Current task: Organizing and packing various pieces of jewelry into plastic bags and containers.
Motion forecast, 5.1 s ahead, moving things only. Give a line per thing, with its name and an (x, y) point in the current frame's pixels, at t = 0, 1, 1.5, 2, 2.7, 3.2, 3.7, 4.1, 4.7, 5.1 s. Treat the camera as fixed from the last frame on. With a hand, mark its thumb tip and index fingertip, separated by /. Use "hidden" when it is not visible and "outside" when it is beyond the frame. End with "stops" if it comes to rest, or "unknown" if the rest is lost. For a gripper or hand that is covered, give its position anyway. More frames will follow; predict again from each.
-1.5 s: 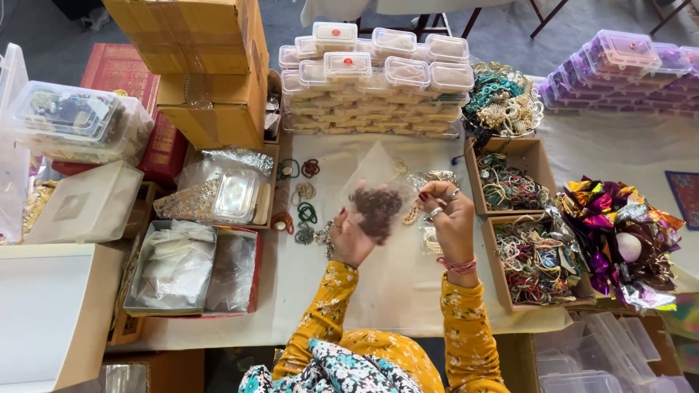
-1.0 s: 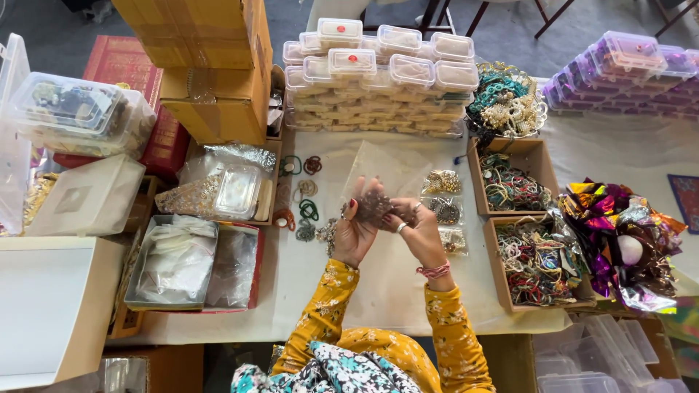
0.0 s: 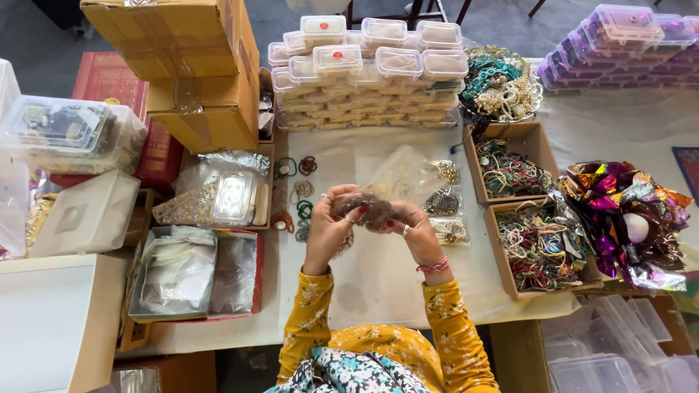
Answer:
clear bag of dark brown beads: (367, 207) (374, 216) (375, 226) (378, 233) (384, 236) (378, 234) (380, 217) (383, 216) (380, 225) (386, 231)
left hand: (363, 210)/(360, 190) (357, 211)/(364, 205) (356, 221)/(359, 218) (360, 226)/(355, 219) (376, 250)/(378, 223) (375, 242)/(366, 218) (362, 214)/(369, 210) (358, 206)/(372, 205) (351, 215)/(359, 218) (341, 215)/(355, 215)
right hand: (389, 224)/(383, 209) (395, 207)/(387, 208) (399, 217)/(396, 216) (397, 223)/(398, 225) (398, 231)/(400, 224) (388, 242)/(385, 227) (397, 220)/(393, 211) (395, 209)/(392, 205) (402, 215)/(394, 216) (407, 211)/(394, 217)

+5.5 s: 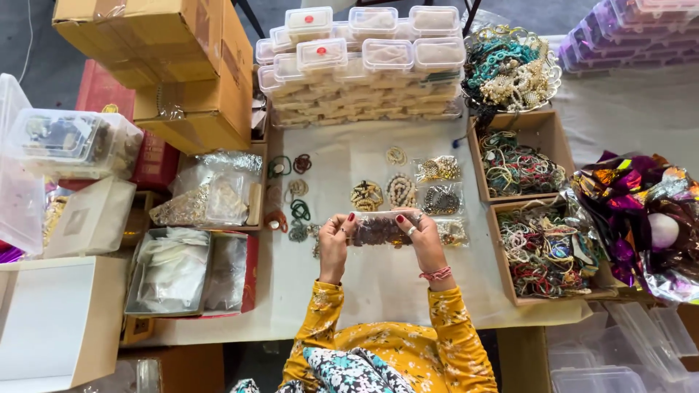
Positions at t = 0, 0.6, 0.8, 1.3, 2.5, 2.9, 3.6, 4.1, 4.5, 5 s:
clear bag of dark brown beads: (379, 228) (381, 220) (377, 219) (373, 217) (353, 162) (351, 159) (361, 159) stops
left hand: (351, 217)/(354, 225) (365, 220)/(373, 217) (362, 223)/(371, 216) (363, 223)/(367, 213) (346, 158)/(333, 155) (361, 175)/(354, 150) (248, 186)/(230, 174) (246, 173)/(246, 159) (259, 153)/(259, 156) (252, 151)/(245, 150)
right hand: (402, 214)/(395, 210) (400, 213)/(392, 208) (398, 220)/(393, 211) (395, 220)/(393, 210) (411, 214)/(405, 209) (410, 216)/(404, 210) (420, 225)/(413, 219) (415, 248)/(408, 243) (414, 264)/(408, 258) (408, 255)/(401, 249)

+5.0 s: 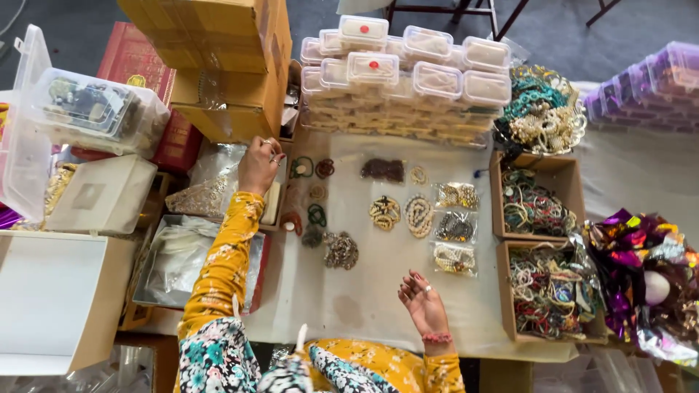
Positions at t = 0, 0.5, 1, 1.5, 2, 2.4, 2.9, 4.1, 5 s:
clear plastic bag: hidden (388, 215) (400, 264) (390, 255) (387, 249) (375, 261) (382, 250) (379, 246) (391, 261)
left hand: (283, 155)/(277, 154) (393, 252)/(394, 251) (405, 268)/(402, 257) (401, 271)/(406, 266) (399, 261)/(400, 260) (406, 269)/(400, 270) (396, 263)/(391, 264) (403, 275)/(398, 270) (429, 303)/(429, 288)
right hand: (421, 281)/(414, 273) (391, 277)/(413, 243) (405, 281)/(404, 254) (422, 261)/(414, 243) (418, 257)/(416, 237) (411, 260)/(407, 249) (411, 268)/(408, 264) (415, 259)/(402, 244) (438, 292)/(394, 247)

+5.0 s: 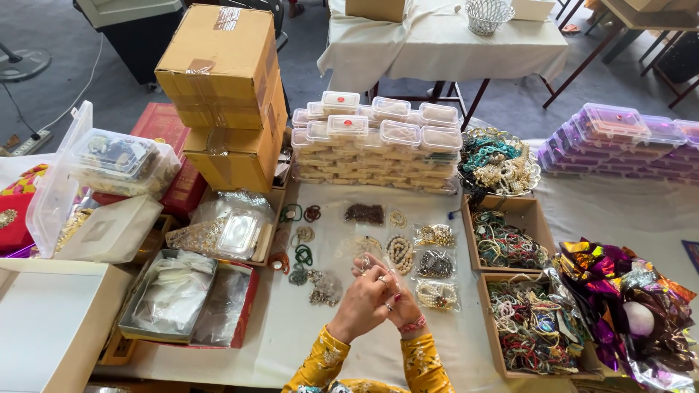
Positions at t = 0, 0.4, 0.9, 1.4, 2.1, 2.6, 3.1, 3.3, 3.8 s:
clear plastic bag: (360, 262) (361, 260) (378, 263) (380, 273) (382, 282) (324, 263) (330, 265) (339, 264) (354, 278)
cream bead necklace: (368, 248) (368, 248) (368, 248) (368, 248) (368, 248) (368, 248) (368, 244) (375, 252) (393, 273)
left hand: (394, 299)/(393, 285) (386, 303)/(390, 294) (392, 311)/(389, 262) (381, 308)/(384, 255) (382, 303)/(376, 258) (344, 269)/(302, 234) (348, 270)/(307, 234) (354, 276)/(313, 238) (376, 290)/(332, 245)
right hand: (400, 285)/(365, 256) (388, 271)/(372, 250) (402, 258)/(380, 249) (394, 280)/(375, 261) (391, 287)/(373, 270) (430, 259)/(426, 251) (350, 264)/(348, 238) (360, 282)/(353, 259) (392, 270)/(395, 259)

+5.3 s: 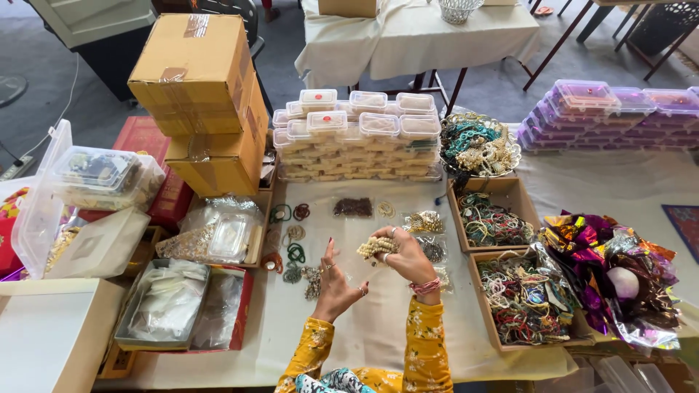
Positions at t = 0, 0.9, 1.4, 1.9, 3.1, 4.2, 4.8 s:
clear plastic bag: (349, 267) (356, 269) (349, 263) (356, 266) (356, 250) (352, 239) (363, 237)
cream bead necklace: (376, 248) (365, 265) (359, 261) (358, 268) (356, 252) (350, 248) (362, 245)
left hand: (367, 284)/(330, 240) (375, 293)/(344, 241) (327, 259)/(331, 249) (343, 269)/(355, 251) (338, 262)/(355, 244) (320, 253)/(344, 235) (340, 262)/(349, 241)
right hand: (378, 253)/(374, 238) (374, 263)/(358, 248) (382, 261)/(361, 238) (377, 251)/(374, 238) (396, 228)/(381, 229) (376, 245)/(392, 212) (390, 229)/(393, 217)

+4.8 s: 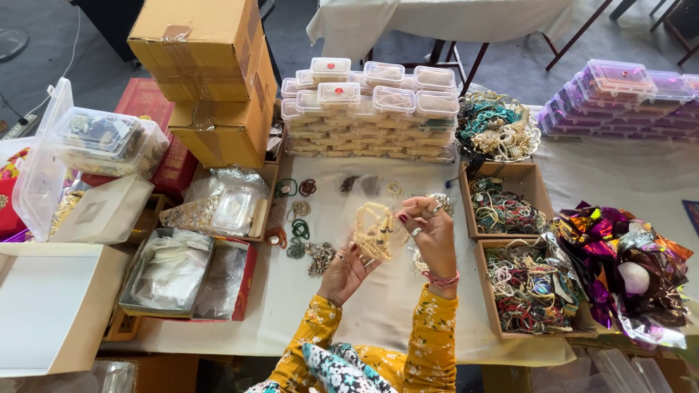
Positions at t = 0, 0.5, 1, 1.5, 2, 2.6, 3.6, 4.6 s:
clear plastic bag: (372, 222) (361, 215) (366, 220) (364, 214) (388, 239) (380, 240) (364, 220) (373, 215)
cream bead necklace: (372, 231) (368, 226) (369, 232) (360, 226) (372, 239) (380, 243) (374, 234) (371, 228)
left hand: (348, 246)/(357, 225) (337, 247)/(346, 225) (353, 243)/(361, 237) (360, 243)/(352, 219) (363, 251)/(359, 234) (358, 250)/(356, 235) (362, 252)/(366, 231) (349, 242)/(366, 233)
right hand: (402, 215)/(406, 203) (396, 228)/(395, 224) (400, 222)/(399, 216) (386, 235)/(391, 228) (381, 254)/(373, 233) (382, 252)/(375, 238) (392, 223)/(385, 217) (395, 219)/(397, 213)

